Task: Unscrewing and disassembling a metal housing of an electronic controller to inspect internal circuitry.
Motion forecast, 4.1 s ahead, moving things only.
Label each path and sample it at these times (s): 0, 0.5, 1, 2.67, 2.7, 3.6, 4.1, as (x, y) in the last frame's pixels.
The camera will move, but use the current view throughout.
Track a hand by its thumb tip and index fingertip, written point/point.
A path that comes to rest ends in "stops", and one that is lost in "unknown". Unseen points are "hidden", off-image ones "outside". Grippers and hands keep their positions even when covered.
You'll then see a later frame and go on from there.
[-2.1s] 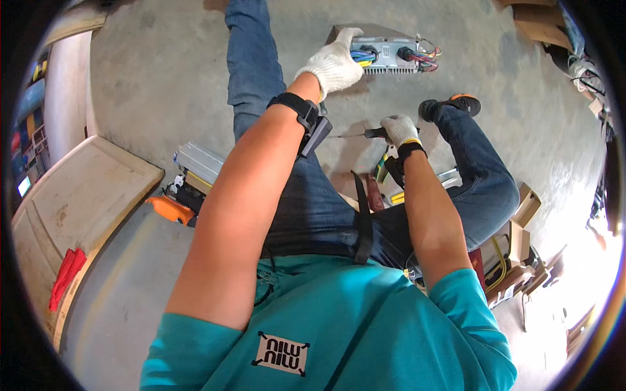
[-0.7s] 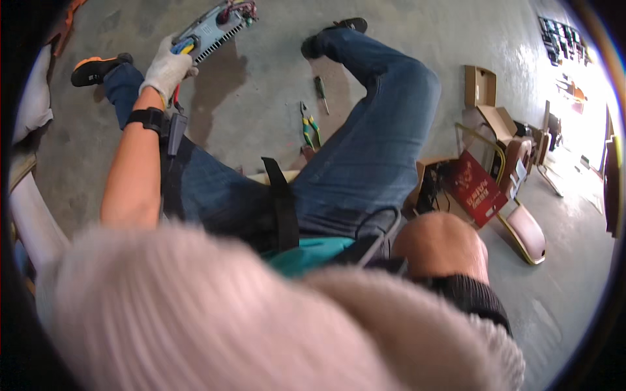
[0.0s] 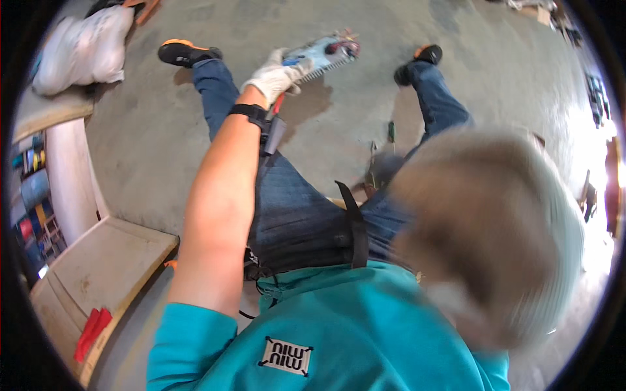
finned metal controller housing with colored wires: (319, 56) (322, 57) (323, 61) (331, 71) (331, 69) (317, 72) (315, 69)
screwdriver with red and black handle: hidden (370, 79) (370, 57) (376, 67) (375, 66) hidden hidden
left hand: (312, 65)/(290, 57) (312, 64)/(297, 57) (317, 70)/(300, 57) (326, 82)/(312, 64) (327, 81)/(312, 63) (308, 89)/(302, 63) (307, 84)/(300, 62)
right hand: (407, 204)/(395, 160) (383, 84)/(378, 77) (377, 59)/(382, 52) (383, 70)/(384, 66) (383, 69)/(385, 63) (356, 76)/(356, 73) (354, 51)/(372, 51)

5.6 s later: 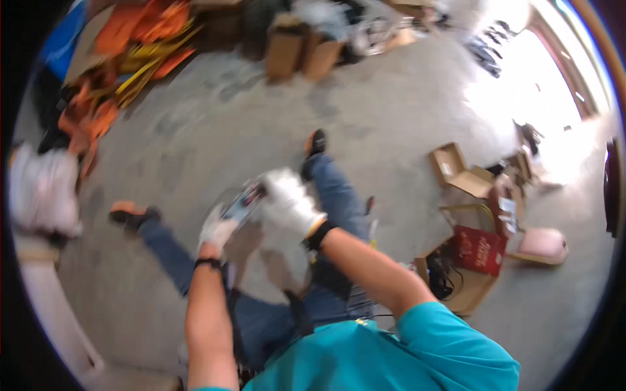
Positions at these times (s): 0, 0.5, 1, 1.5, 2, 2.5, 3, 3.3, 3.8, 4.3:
right hand: (264, 198)/(261, 181) (271, 185)/(271, 169) (268, 184)/(270, 167) (271, 198)/(274, 190) (256, 203)/(262, 189) stops

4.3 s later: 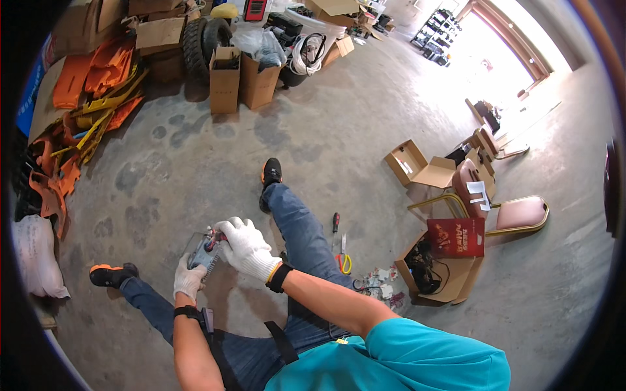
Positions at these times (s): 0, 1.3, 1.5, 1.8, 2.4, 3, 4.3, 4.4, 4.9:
screwdriver with red and black handle: (219, 236) (223, 232) (222, 231) (222, 233) (222, 230) (223, 231) (238, 258) stops
right hand: (221, 242)/(221, 228) (227, 231)/(230, 213) (227, 229)/(230, 210) (225, 229)/(227, 210) (232, 224)/(231, 210) (236, 229)/(231, 213) (251, 239)/(247, 242) stops

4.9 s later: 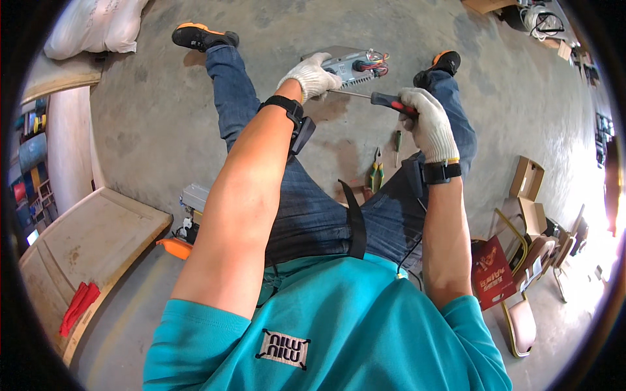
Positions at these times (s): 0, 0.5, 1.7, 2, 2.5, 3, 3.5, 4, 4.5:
screwdriver with red and black handle: (377, 99) (401, 100) (374, 79) (370, 74) (370, 73) (361, 70) (366, 78) (355, 71) (365, 72)
right hand: (409, 96)/(399, 95) (435, 99)/(425, 97) (388, 86)/(396, 77) (384, 83)/(392, 72) (384, 80)/(393, 71) (367, 79)/(376, 63) (375, 86)/(375, 94) (363, 66)/(373, 55) (374, 76)/(385, 54)

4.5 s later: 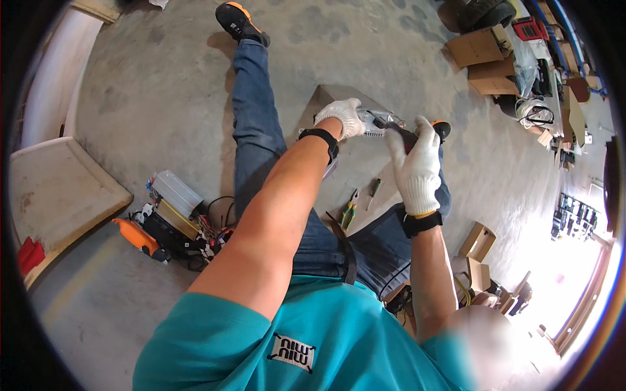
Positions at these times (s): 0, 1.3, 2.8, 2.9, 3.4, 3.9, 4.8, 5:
screwdriver with red and black handle: (392, 128) (393, 128) (391, 130) (389, 133) hidden hidden (401, 140) (395, 137)
right hand: (399, 134)/(413, 119) (399, 135)/(413, 119) (393, 142)/(404, 133) (390, 146)/(398, 133) (388, 143)/(394, 131) (389, 142)/(394, 130) (406, 153)/(416, 143) (401, 147)/(410, 137)

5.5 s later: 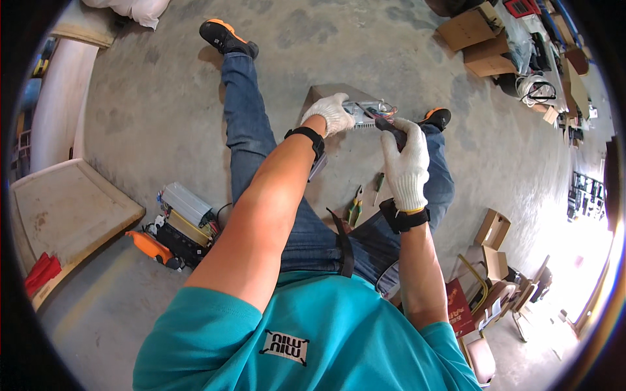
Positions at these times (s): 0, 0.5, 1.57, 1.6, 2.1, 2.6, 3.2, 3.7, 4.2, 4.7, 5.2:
screwdriver with red and black handle: (381, 123) (382, 121) (382, 119) (381, 120) (388, 131) (374, 152) (356, 139) (361, 144) (362, 149) (362, 158) (361, 168)
left hand: (347, 121)/(343, 100) (348, 121)/(343, 99) (347, 120)/(342, 99) (347, 120)/(342, 99) (348, 120)/(343, 99) (348, 119)/(342, 97) (352, 111)/(347, 99) (355, 121)/(352, 107) (351, 123)/(351, 112) (347, 132)/(348, 114) (352, 130)/(344, 108)
right hand: (387, 134)/(397, 123) (389, 132)/(398, 121) (390, 132)/(399, 119) (390, 132)/(399, 119) (398, 138)/(405, 130) (375, 121)/(380, 119) (359, 98)/(362, 101) (363, 107)/(364, 109) (364, 116)/(362, 117) (362, 119)/(363, 122) (364, 133)/(364, 135)

